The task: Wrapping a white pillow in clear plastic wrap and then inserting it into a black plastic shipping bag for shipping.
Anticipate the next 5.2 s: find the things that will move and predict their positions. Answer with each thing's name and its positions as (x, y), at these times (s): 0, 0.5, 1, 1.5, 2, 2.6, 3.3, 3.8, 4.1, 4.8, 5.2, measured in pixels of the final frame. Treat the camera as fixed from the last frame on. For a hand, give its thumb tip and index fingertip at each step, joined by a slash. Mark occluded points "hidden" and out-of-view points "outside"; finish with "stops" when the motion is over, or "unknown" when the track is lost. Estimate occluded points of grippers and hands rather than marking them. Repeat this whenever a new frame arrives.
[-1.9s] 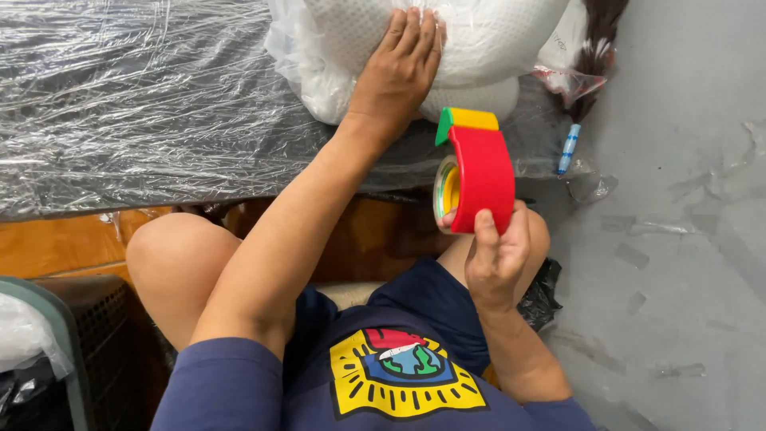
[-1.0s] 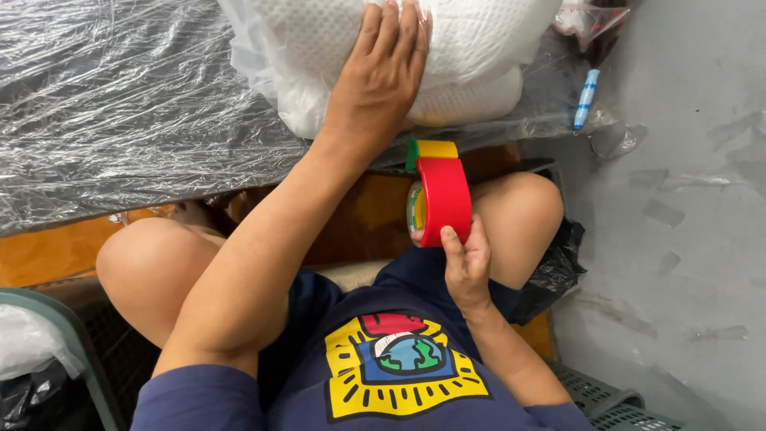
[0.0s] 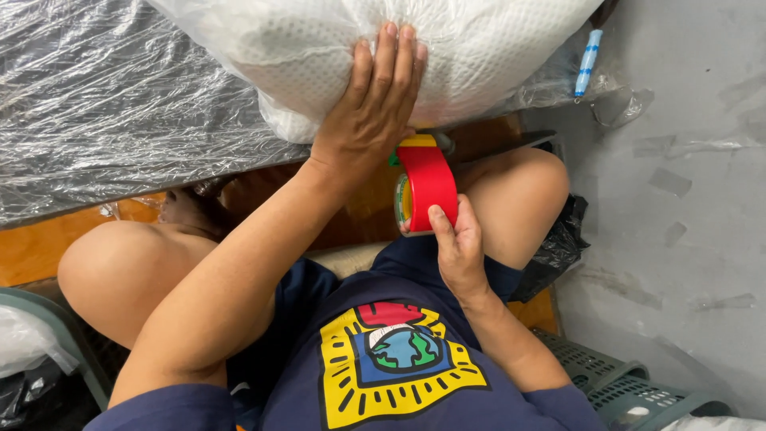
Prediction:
white pillow in clear plastic wrap: (383, 54) (387, 39) (394, 37) (393, 36) (394, 23) (381, 14) (383, 10) (383, 19) (368, 22) (360, 26) (360, 23)
red and yellow tape dispenser: (425, 184) (552, 165) (545, 52) (541, 44) stops
left hand: (413, 118)/(422, 45) (411, 120)/(417, 30) (406, 116)/(417, 26) (413, 114)/(419, 25) (411, 117)/(411, 4) (403, 118)/(401, 7) (397, 99)/(397, 124) (352, 60)/(311, 65) (314, 1)/(273, 17) outside/(266, 7) outside/(266, 10)
right hand: (436, 208)/(432, 201) (565, 187)/(564, 182) (524, 80)/(544, 67) (445, 20)/outside outside outside outside outside outside outside/(383, 23) outside/(386, 12)

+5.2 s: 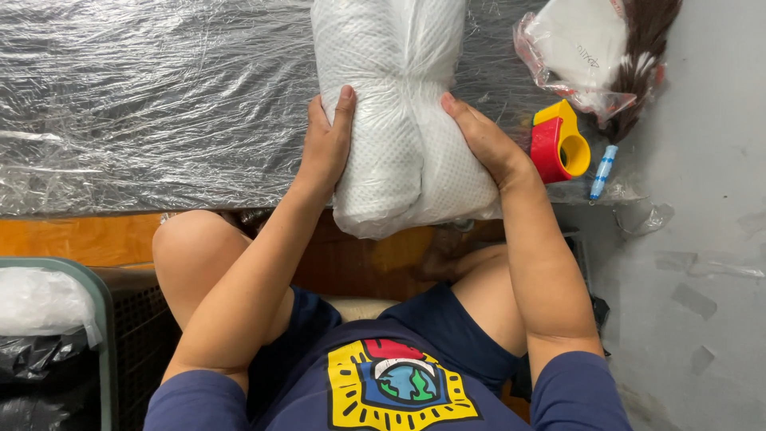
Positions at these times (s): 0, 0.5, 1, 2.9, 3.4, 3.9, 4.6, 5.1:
white pillow in clear plastic wrap: (399, 110) (398, 109) (382, 117) hidden hidden (377, 141) stops
black plastic shipping bag: hidden hidden hidden (548, 312) (567, 309) (686, 308) outside outside
left hand: (351, 81)/(330, 92) (355, 82)/(331, 101) (375, 75)/(340, 83) unknown
right hand: (438, 93)/(419, 105) (439, 91)/(431, 104) (458, 76)/(426, 97) (553, 309)/(561, 315) (575, 316)/(576, 319) (752, 294)/(751, 285) (328, 165)/(318, 135) (414, 68)/(416, 39)

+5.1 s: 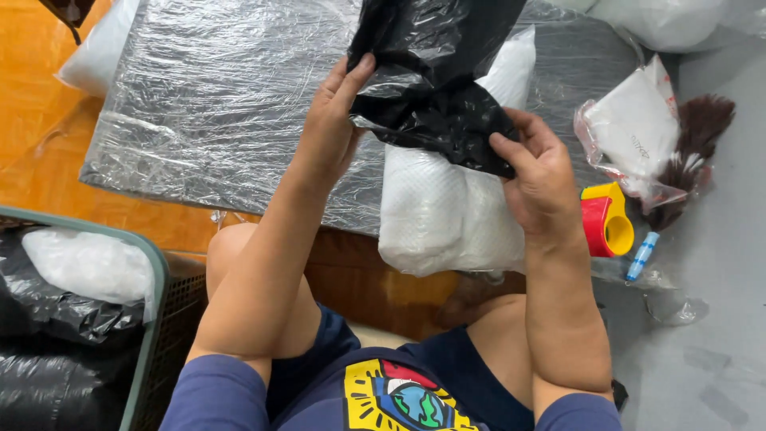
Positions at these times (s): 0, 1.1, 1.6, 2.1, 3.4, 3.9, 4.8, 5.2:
white pillow in clear plastic wrap: (449, 186) (449, 186) (449, 186) (449, 186) (422, 267) (440, 249) (444, 211) (430, 279)
black plastic shipping bag: (433, 66) (485, 50) (439, 63) (460, 9) (389, 53) (394, 80) (444, 45) (454, 106)
left hand: (373, 63)/(383, 47) (432, 131)/(415, 108) (410, 62)/(341, 22) outside (369, 32)/(348, 41) (359, 106)/(366, 90) (409, 114)/(380, 84) (409, 188)/(386, 171)
right hand: (497, 137)/(502, 114) (432, 114)/(486, 72) (457, 107)/(447, 98) outside (519, 340)/(503, 226) (522, 294)/(508, 196) (472, 267)/(519, 200) (441, 352)/(499, 283)

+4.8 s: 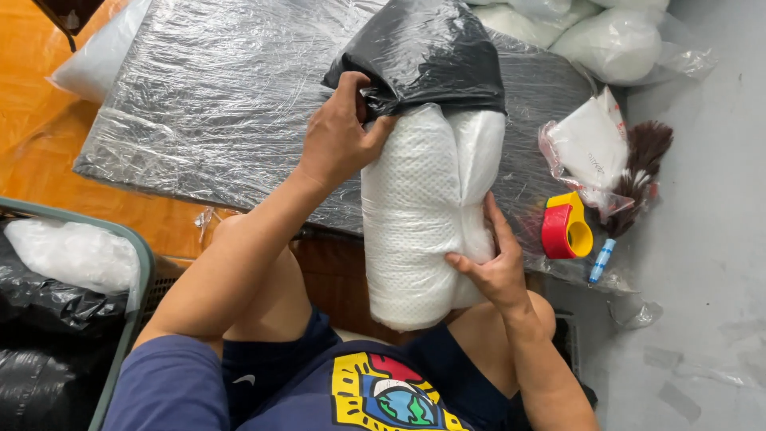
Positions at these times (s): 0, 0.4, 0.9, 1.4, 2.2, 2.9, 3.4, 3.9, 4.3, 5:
white pillow in clear plastic wrap: (425, 204) (410, 270) (411, 271) (410, 281) (411, 278) (407, 278) (408, 279) (417, 301) (410, 341) (404, 385)
black plastic shipping bag: (425, 57) (434, 112) (419, 128) (430, 136) (434, 144) (436, 143) (445, 146) (440, 170) (432, 216) (433, 253)
left hand: (394, 115)/(369, 89) (393, 183)/(372, 169) (396, 183)/(364, 172) (388, 186)/(356, 184) (397, 214)/(382, 182) (368, 176)/(344, 170) (392, 176)/(371, 202) (385, 221)/(366, 227) (378, 265)/(363, 260) (363, 324)/(359, 296)
right hand: (450, 255)/(491, 196) (421, 337)/(474, 275) (478, 176)/(477, 182) (476, 205)/(481, 209) (474, 215)/(477, 194) (475, 209)/(478, 210) (480, 204)/(467, 208) (466, 243)/(465, 231) (454, 293)/(440, 271) (458, 350)/(444, 309)

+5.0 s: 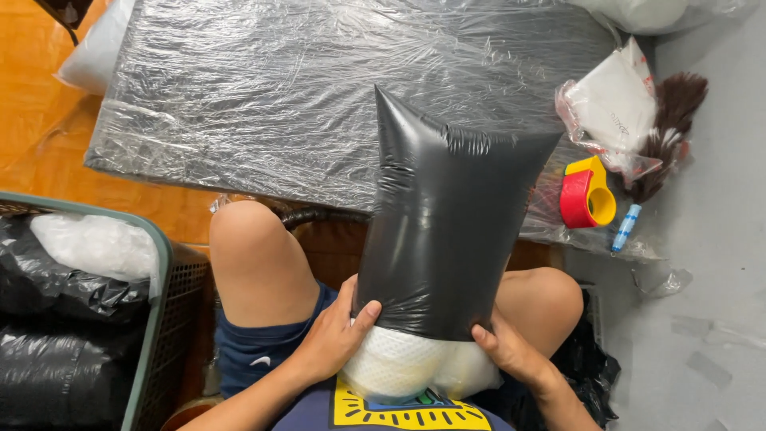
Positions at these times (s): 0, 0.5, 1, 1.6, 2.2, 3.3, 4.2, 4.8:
white pillow in clear plastic wrap: (421, 359) (428, 356) (424, 341) (447, 184) (432, 147) (433, 154) (415, 150) (400, 140)
black plastic shipping bag: (445, 227) (450, 233) (443, 231) (464, 79) (442, 59) (448, 61) (431, 63) (414, 73)
left hand: (376, 301)/(372, 273) (375, 304)/(362, 276) (384, 337)/(357, 270) (419, 172)/(381, 154) (416, 136)/(378, 128) (417, 132)/(407, 108) (413, 124)/(371, 102) (417, 116)/(375, 95)
right hand: (474, 324)/(459, 284) (481, 320)/(465, 289) (482, 312)/(462, 282) (475, 187)/(498, 172) (470, 133)/(508, 116) (473, 137)/(491, 127) (478, 139)/(475, 145) (481, 134)/(493, 141)

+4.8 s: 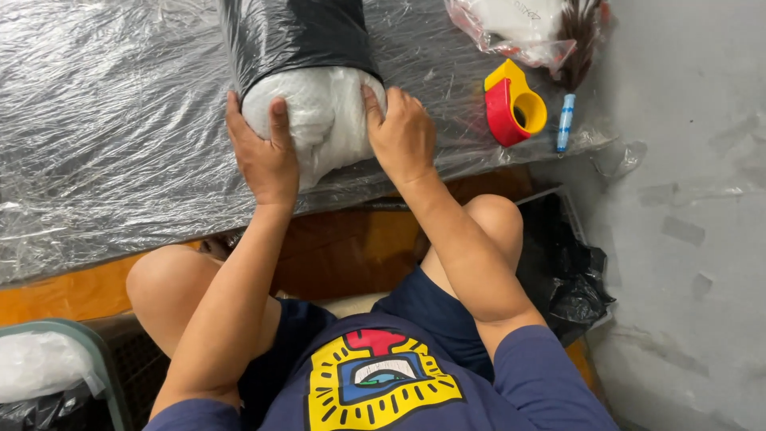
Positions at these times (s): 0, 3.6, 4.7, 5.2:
black plastic shipping bag: hidden (567, 280) (538, 111) (344, 221)
right hand: (365, 92)/(385, 92) (542, 250)/(550, 247) (562, 211)/(592, 211) (344, 195)/(339, 156)

